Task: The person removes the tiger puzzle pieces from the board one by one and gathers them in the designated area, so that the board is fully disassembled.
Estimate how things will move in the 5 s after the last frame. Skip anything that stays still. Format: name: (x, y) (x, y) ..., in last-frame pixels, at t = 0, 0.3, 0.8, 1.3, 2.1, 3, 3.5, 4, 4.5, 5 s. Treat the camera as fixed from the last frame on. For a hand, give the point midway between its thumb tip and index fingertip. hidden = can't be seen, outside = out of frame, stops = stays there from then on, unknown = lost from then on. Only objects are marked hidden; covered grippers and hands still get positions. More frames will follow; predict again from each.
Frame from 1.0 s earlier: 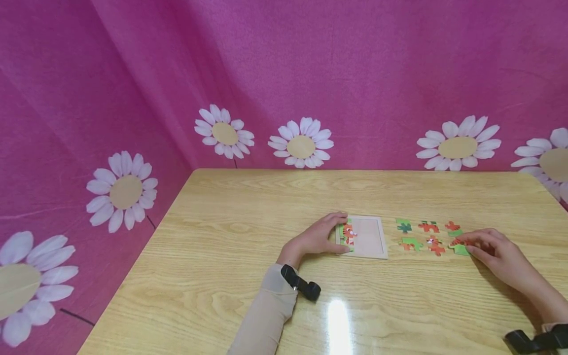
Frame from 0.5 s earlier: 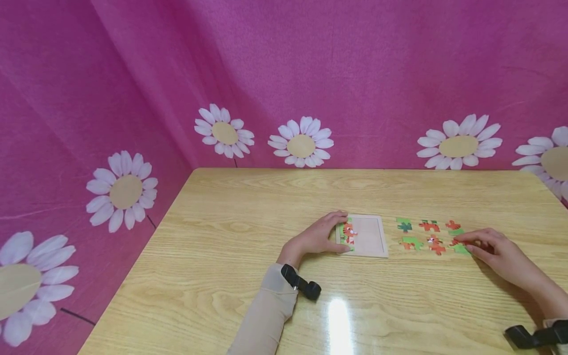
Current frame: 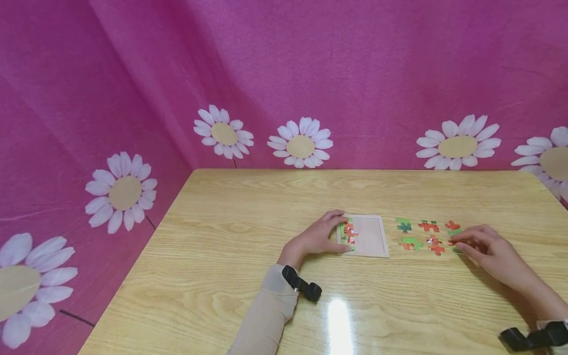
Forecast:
right hand: (449, 238) (438, 237) (403, 232) (370, 222) (349, 218) stops

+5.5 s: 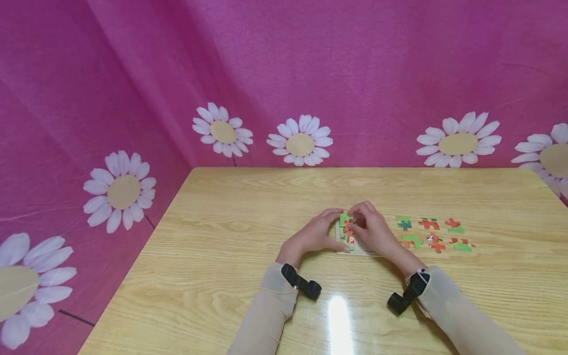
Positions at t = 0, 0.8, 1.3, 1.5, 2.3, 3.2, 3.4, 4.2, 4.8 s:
green and orange corner puzzle piece: (346, 218) (346, 219) (349, 221) (353, 225) (371, 238) (400, 255) (405, 258) (414, 261) (413, 261)
right hand: (349, 218) (350, 217) (353, 220) (356, 223) (374, 234) (402, 251) (406, 254) (416, 257) (416, 255)

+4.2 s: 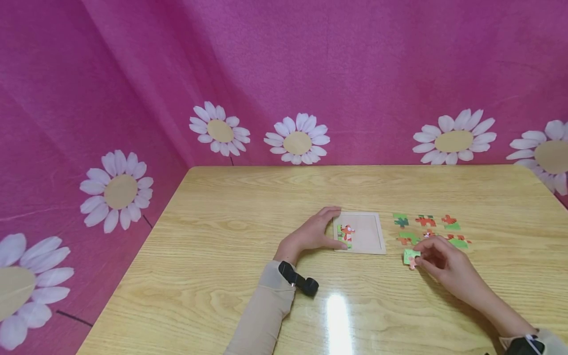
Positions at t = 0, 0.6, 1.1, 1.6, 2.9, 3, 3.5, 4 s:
right hand: (412, 254) (412, 252) (411, 252) (405, 248) (356, 226) (353, 225) (348, 227) (348, 227)

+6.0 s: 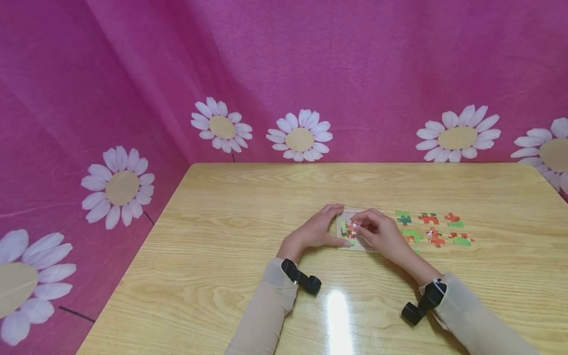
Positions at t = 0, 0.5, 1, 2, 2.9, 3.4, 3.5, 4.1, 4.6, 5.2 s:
orange, white and green edge puzzle piece: (350, 227) (357, 229) (367, 234) (391, 243) (416, 250) (431, 256) (433, 256) (443, 261) stops
right hand: (354, 223) (361, 225) (372, 228) (392, 236) (417, 244) (430, 248) (432, 249) (442, 252) stops

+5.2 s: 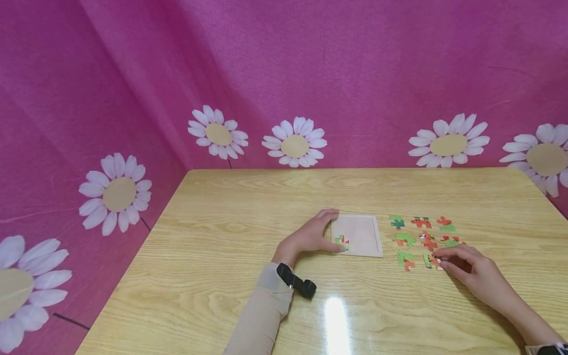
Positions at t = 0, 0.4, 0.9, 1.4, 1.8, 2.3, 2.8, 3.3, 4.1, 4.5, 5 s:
right hand: (434, 254) (420, 248) (392, 242) (366, 235) (351, 234) (345, 235) (345, 236) (345, 235) (346, 234) stops

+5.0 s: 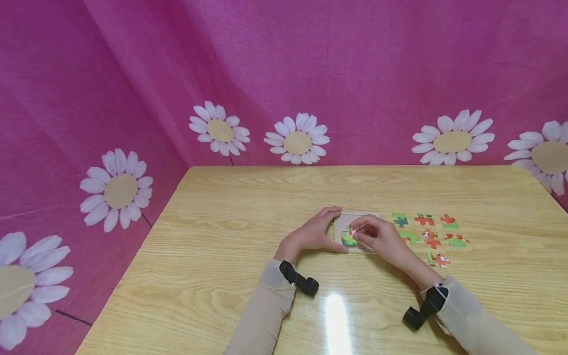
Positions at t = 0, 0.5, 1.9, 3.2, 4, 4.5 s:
mostly green corner puzzle piece: (350, 238) (361, 240) (413, 249) (461, 259) (465, 260) (465, 260)
right hand: (352, 230) (363, 231) (414, 240) (459, 249) (465, 250) (464, 250)

